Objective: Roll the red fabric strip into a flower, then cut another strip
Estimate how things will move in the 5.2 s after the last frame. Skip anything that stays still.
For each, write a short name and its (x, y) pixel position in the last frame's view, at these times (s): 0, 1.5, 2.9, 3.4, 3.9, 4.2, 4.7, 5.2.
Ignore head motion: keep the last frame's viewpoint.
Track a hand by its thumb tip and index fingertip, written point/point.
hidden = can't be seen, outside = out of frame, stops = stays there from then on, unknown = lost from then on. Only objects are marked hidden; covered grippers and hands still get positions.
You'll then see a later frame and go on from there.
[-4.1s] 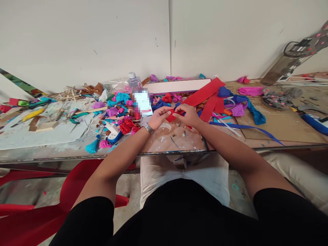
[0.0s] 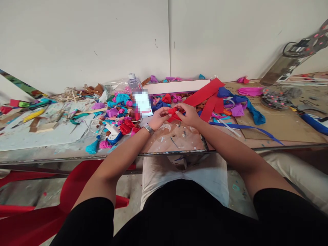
right hand: (176, 112)/(174, 108) (173, 117)/(171, 115) (173, 113)/(174, 114) stops

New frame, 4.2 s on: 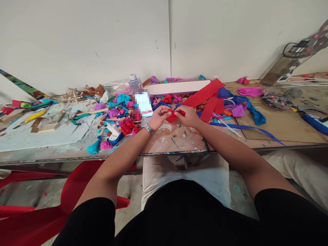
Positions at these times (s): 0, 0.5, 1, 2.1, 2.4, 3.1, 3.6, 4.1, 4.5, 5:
right hand: (174, 113)/(175, 114) (175, 113)/(175, 114) (174, 114)/(175, 112) (174, 113)/(174, 113) (173, 114)/(175, 115) (175, 112)/(176, 106) (174, 114)/(175, 114) (173, 116)/(173, 116) stops

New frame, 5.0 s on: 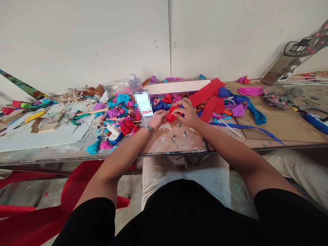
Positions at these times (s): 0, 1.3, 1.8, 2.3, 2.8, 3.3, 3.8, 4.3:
left hand: (171, 111)/(168, 115) (172, 111)/(172, 108) (172, 111)/(172, 109) (172, 110)/(171, 109) (171, 109)/(169, 109) (172, 111)/(170, 107) (170, 111)/(170, 108) (175, 116)/(174, 112)
right hand: (174, 114)/(172, 114) (176, 110)/(177, 114) (177, 111)/(177, 113) (177, 111)/(177, 112) (176, 111)/(177, 114) (177, 108)/(179, 113) (177, 109)/(179, 114) (173, 114)/(174, 111)

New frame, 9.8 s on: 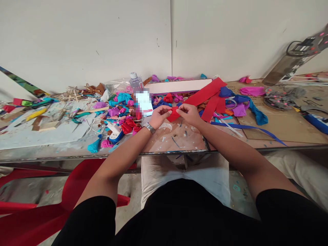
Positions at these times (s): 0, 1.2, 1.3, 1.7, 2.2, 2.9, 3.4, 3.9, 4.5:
right hand: (176, 110)/(179, 113) (175, 113)/(175, 113) (176, 113)/(174, 111) (174, 115)/(172, 114) (175, 114)/(173, 114) (174, 114)/(174, 114) (174, 115)/(176, 114) (173, 116)/(172, 114) (173, 114)/(174, 114)

